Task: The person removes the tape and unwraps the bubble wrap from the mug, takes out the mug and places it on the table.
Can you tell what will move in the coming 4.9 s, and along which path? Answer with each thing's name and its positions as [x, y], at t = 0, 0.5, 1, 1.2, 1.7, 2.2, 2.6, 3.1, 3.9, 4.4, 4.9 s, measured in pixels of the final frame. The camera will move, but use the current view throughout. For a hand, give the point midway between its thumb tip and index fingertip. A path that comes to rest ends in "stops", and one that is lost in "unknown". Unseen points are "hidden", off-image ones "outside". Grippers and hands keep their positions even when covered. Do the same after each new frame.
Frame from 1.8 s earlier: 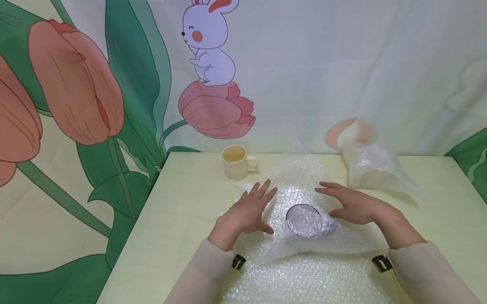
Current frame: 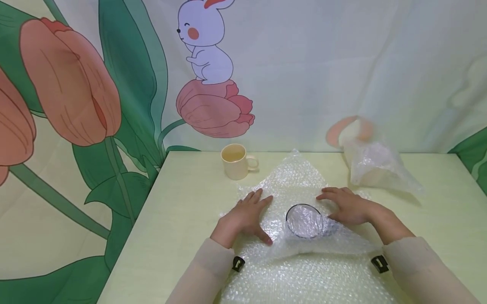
bubble wrap sheet: [306, 220] [306, 219] [306, 219] [306, 220] [306, 221] [307, 221] [307, 224] [308, 228] [309, 232] stops
left hand: [263, 211] [265, 203] [273, 206] [276, 215] [277, 223] [277, 226] [279, 236] [280, 240] [276, 242] [275, 248] [274, 249]
right hand: [308, 202] [310, 196] [316, 201] [318, 209] [320, 216] [322, 219] [327, 233] [330, 240] [321, 241] [321, 246] [320, 249]

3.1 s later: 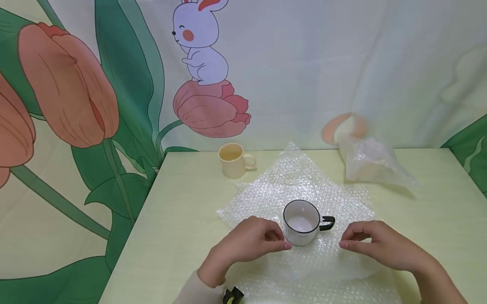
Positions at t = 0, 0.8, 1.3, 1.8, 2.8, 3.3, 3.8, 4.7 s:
bubble wrap sheet: [304, 224] [306, 228] [307, 229] [307, 230] [308, 234] stops
left hand: [277, 236] [274, 238] [273, 244] [273, 245] unknown
right hand: [326, 234] [319, 236] [318, 241] [317, 244] unknown

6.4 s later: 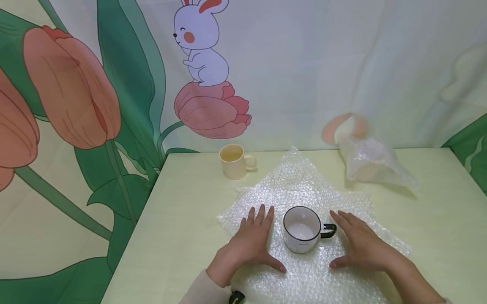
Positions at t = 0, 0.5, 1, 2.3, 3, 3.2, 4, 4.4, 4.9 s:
white mug with black rim and handle: [302, 229] [302, 229] [303, 228] [304, 227] [303, 224] [303, 223] [301, 220] [294, 219] [282, 215]
left hand: [270, 226] [281, 220] [289, 220] [292, 219] [291, 217] [291, 216] [289, 214] [283, 212] [273, 208]
right hand: [315, 228] [311, 221] [310, 218] [309, 219] [309, 218] [309, 217] [308, 215] [301, 213] [290, 209]

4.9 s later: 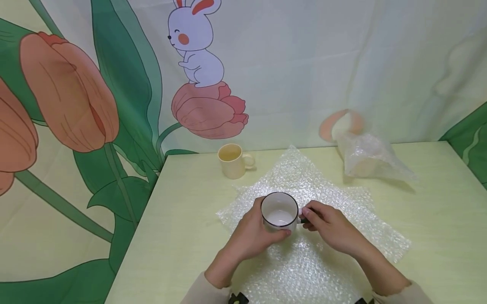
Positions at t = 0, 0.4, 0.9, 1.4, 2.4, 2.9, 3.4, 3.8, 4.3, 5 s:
white mug with black rim and handle: [280, 214] [271, 209] [264, 205] [255, 200] [235, 196] [227, 192] [221, 188] [217, 186] stops
left hand: [271, 207] [264, 203] [258, 198] [250, 194] [233, 189] [226, 186] [221, 183] [218, 181] [215, 177] [214, 177]
right hand: [289, 207] [281, 204] [275, 200] [267, 197] [248, 192] [241, 189] [239, 184] [235, 182] [231, 179] [230, 180]

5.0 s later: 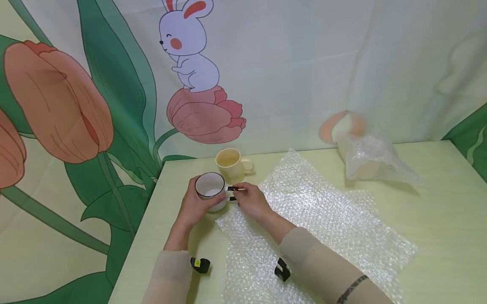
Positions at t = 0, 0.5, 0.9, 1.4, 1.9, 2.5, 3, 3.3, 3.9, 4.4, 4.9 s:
left hand: [212, 182] [210, 181] [208, 182] [206, 180] [207, 176] [226, 171] [258, 171] [276, 171] [305, 164] [319, 156] [329, 154]
right hand: [229, 185] [228, 186] [227, 186] [228, 185] [234, 184] [253, 181] [274, 176] [291, 171] [329, 157] [360, 145] [369, 147]

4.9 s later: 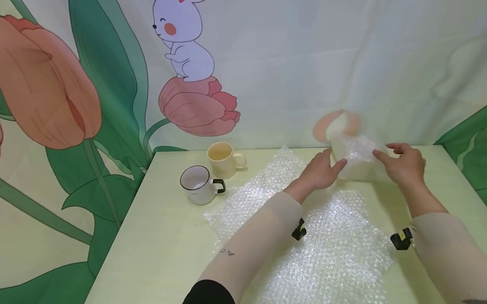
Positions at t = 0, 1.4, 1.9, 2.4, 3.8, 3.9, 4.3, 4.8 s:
bubble-wrapped pinkish bundle: [361, 158] [361, 156] [362, 148] [359, 147] [319, 172] [317, 176] [304, 193] [293, 212]
left hand: [322, 152] [330, 155] [331, 150] [327, 149] [289, 178] [286, 181] [275, 195] [264, 211]
right hand: [362, 147] [362, 148] [363, 142] [360, 140] [323, 167] [321, 170] [312, 184] [300, 201]

